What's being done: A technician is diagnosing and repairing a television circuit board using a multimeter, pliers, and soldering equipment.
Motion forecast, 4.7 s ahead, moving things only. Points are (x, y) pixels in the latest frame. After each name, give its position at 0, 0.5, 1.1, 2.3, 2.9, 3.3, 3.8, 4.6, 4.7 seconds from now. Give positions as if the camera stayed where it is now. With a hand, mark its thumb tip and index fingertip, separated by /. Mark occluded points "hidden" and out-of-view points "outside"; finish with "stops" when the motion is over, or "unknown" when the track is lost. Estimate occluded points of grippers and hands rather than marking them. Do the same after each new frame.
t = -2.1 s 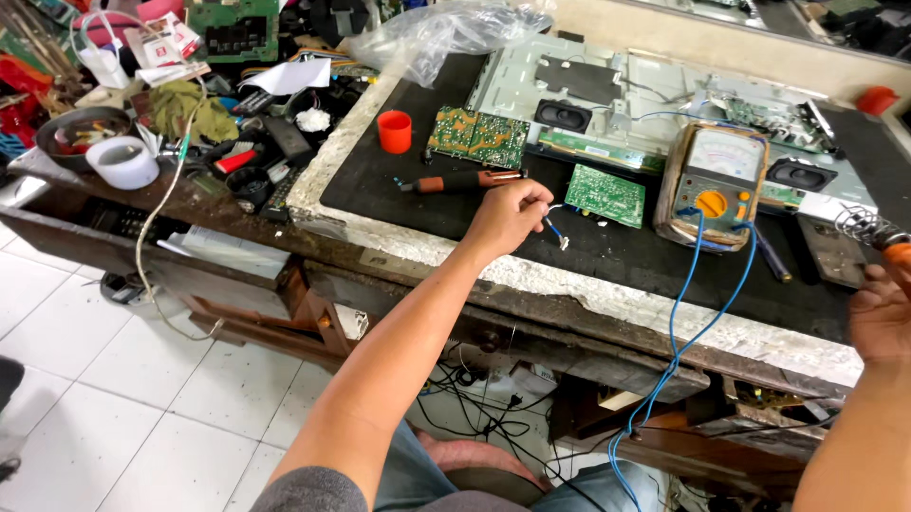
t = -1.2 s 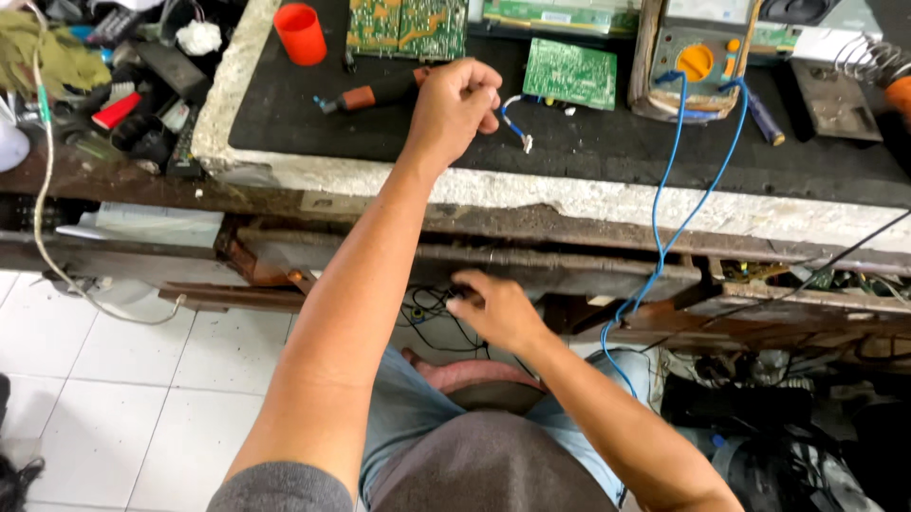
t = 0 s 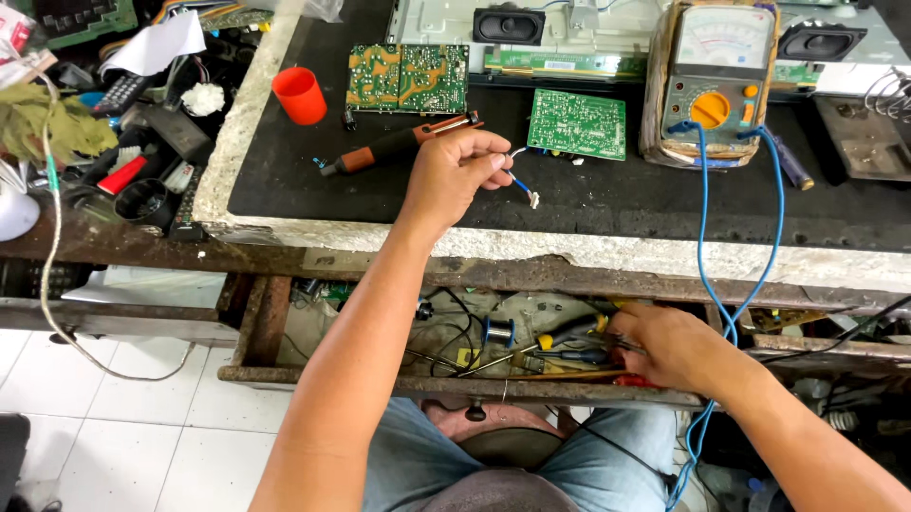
needle-nose pliers: (598, 346) (573, 295) (568, 298) (572, 315) (571, 322) (571, 327) (565, 320) (559, 322) (557, 323)
tiny electronic component: hidden (535, 203) (543, 240) (548, 265) (547, 276) (548, 279) (547, 266) (548, 271) (545, 275)
left hand: (500, 160)/(508, 148) (530, 206)/(530, 193) (538, 239)/(545, 226) (539, 261)/(549, 252) (542, 274)/(555, 264) (541, 275)/(551, 262) (540, 266)/(546, 252) (541, 272)/(545, 258) (541, 275)/(544, 261)
right hand: (628, 357)/(622, 336) (554, 294)/(544, 298) (551, 305)/(537, 311) (552, 329)/(539, 328) (554, 325)/(539, 336) (555, 334)/(539, 337) (556, 332)/(528, 337) (549, 332)/(530, 347) (547, 334)/(530, 347)

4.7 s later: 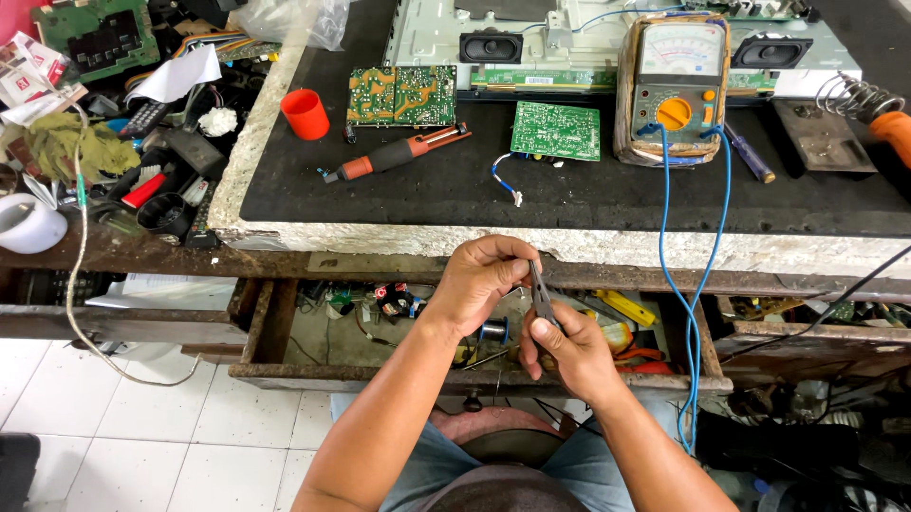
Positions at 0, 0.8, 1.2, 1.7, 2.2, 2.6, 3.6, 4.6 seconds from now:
red and black multimeter probes with blue leads: (693, 391) (693, 391) (693, 391) (693, 391) (686, 397) (584, 442) outside (628, 144)
tiny electronic component: (532, 265) (536, 276) (538, 276) hidden hidden hidden hidden (553, 151)
left hand: (528, 265)/(531, 252) (534, 271)/(542, 267) (536, 273)/(544, 269) (493, 243)/(503, 246) (624, 362)/(633, 367) (609, 312)/(619, 323) (525, 182)/(528, 184) (548, 143)/(547, 134)
right hand: (537, 320)/(521, 333) (536, 335)/(513, 341) (540, 327)/(520, 347) (592, 343)/(595, 308) (690, 358)/(684, 334) (632, 424)/(596, 408) outside (579, 152)/(584, 142)

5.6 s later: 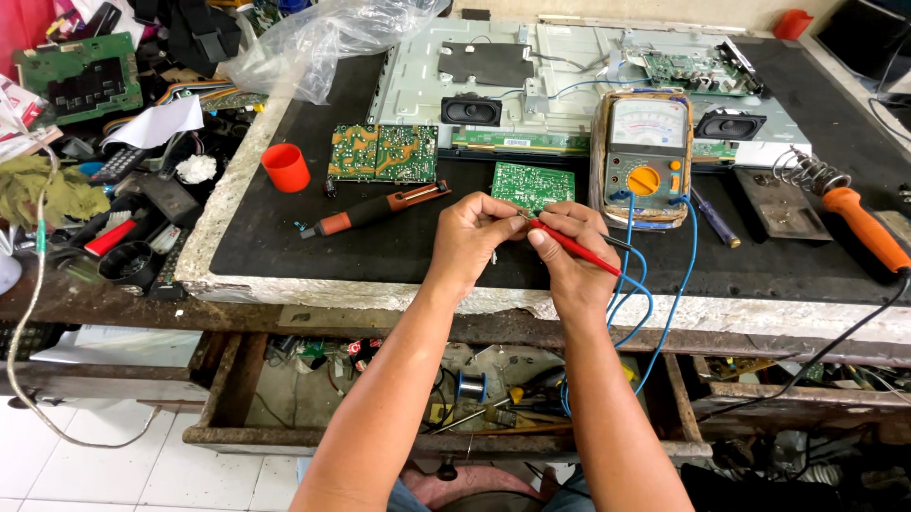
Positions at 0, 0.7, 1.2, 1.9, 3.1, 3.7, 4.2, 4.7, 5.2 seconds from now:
red and black multimeter probes with blue leads: (581, 249) (580, 247) (578, 249) (553, 408) (495, 427) stops
small green circuit board with blue-white cable: (534, 189) (534, 189) (534, 189) (534, 189) (517, 210) stops
left hand: (523, 219)/(516, 211) (527, 222)/(518, 212) (527, 227)/(518, 216) (489, 194)/(486, 199) (465, 177)/(462, 175) (469, 184)/(466, 181) (471, 188)/(466, 183) (472, 189)/(467, 185) (457, 186)/(450, 183)
right hand: (529, 231)/(545, 216) (528, 232)/(544, 216) (529, 233)/(543, 221) (564, 410)/(600, 445) (573, 206)/(568, 195) (557, 222)/(565, 190) stops

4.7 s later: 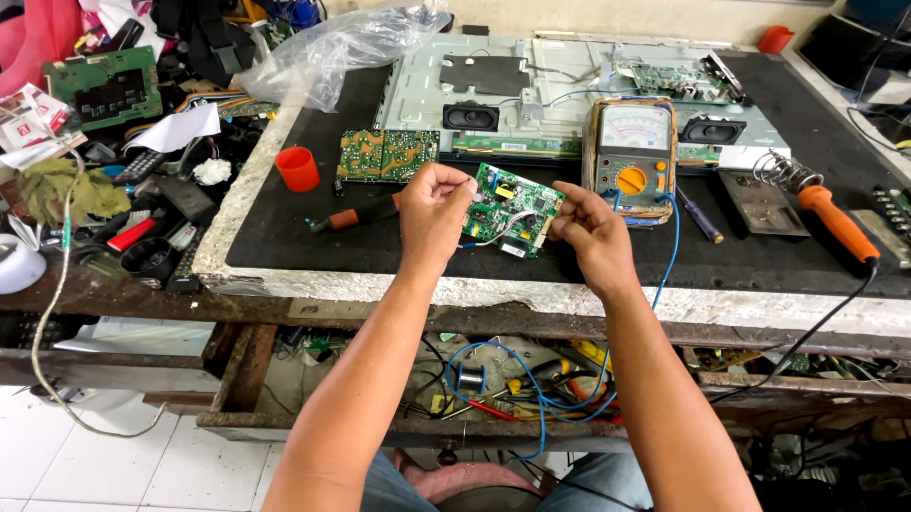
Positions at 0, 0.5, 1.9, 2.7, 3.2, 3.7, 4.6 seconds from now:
small green circuit board with blue-white cable: (512, 210) (516, 206) (516, 189) (524, 195) (524, 195) (524, 195) (514, 192)
left hand: (473, 186)/(468, 182) (459, 183)/(452, 181) (468, 173)/(467, 168) (503, 160)/(508, 152) (498, 161)/(507, 151) (498, 163)/(505, 155) (487, 153)/(494, 145)
right hand: (556, 223)/(559, 185) (555, 217)/(563, 191) (538, 233)/(559, 213) (571, 195)/(564, 187) (570, 192)/(563, 187) (567, 190)/(561, 185) (554, 167)/(548, 164)

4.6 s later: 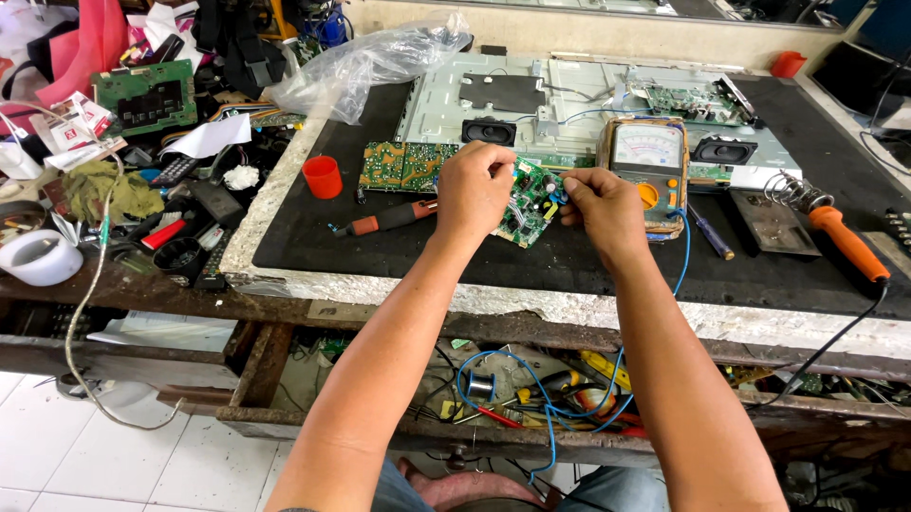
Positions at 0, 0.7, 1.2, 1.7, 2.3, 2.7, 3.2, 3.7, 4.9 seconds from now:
left hand: (506, 165)/(513, 158) (498, 171)/(508, 164) (498, 176)/(507, 168) (497, 176)/(501, 163) (497, 178)/(500, 163) (498, 176)/(502, 162) (494, 176)/(506, 163) (488, 179)/(502, 166) (499, 172)/(513, 160)
right hand: (569, 180)/(563, 177) (567, 188)/(563, 184) (565, 188)/(561, 185) (559, 195)/(555, 191) (559, 198)/(554, 195) (559, 200)/(557, 197) (558, 199)/(555, 197) (554, 199)/(549, 198) (566, 200)/(562, 197)

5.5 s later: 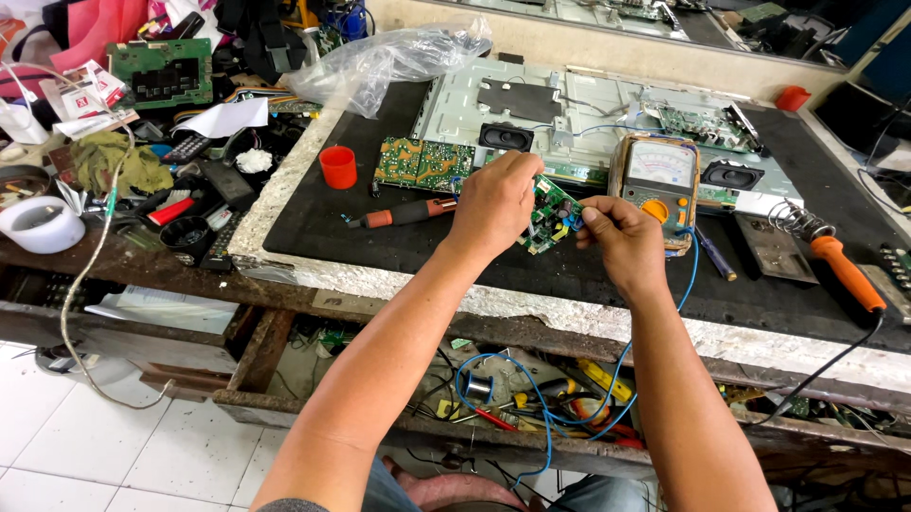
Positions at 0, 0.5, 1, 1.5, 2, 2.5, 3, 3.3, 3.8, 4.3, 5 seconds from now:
small green circuit board with blue-white cable: (548, 216) (549, 214) (550, 216) (550, 215) (547, 216) (547, 216) (542, 217) (541, 219) (540, 222) (553, 246) (533, 267)
left hand: (527, 175)/(541, 168) (528, 177)/(535, 167) (530, 179)/(542, 169) (525, 180)/(541, 174) (523, 181)/(539, 176) (522, 182)/(536, 180) (521, 183)/(525, 181) (521, 190)/(524, 188) (515, 189)/(525, 188) (518, 223)/(526, 216) (514, 354)/(522, 345)
right hand: (590, 209)/(583, 206) (588, 211)/(583, 207) (589, 213)/(584, 210) (589, 211)/(584, 208) (588, 211)/(583, 208) (585, 213)/(581, 209) (586, 216)/(582, 213) (585, 217)/(582, 215) (576, 220)/(575, 217) (573, 296)/(571, 292) (532, 374)/(534, 356)

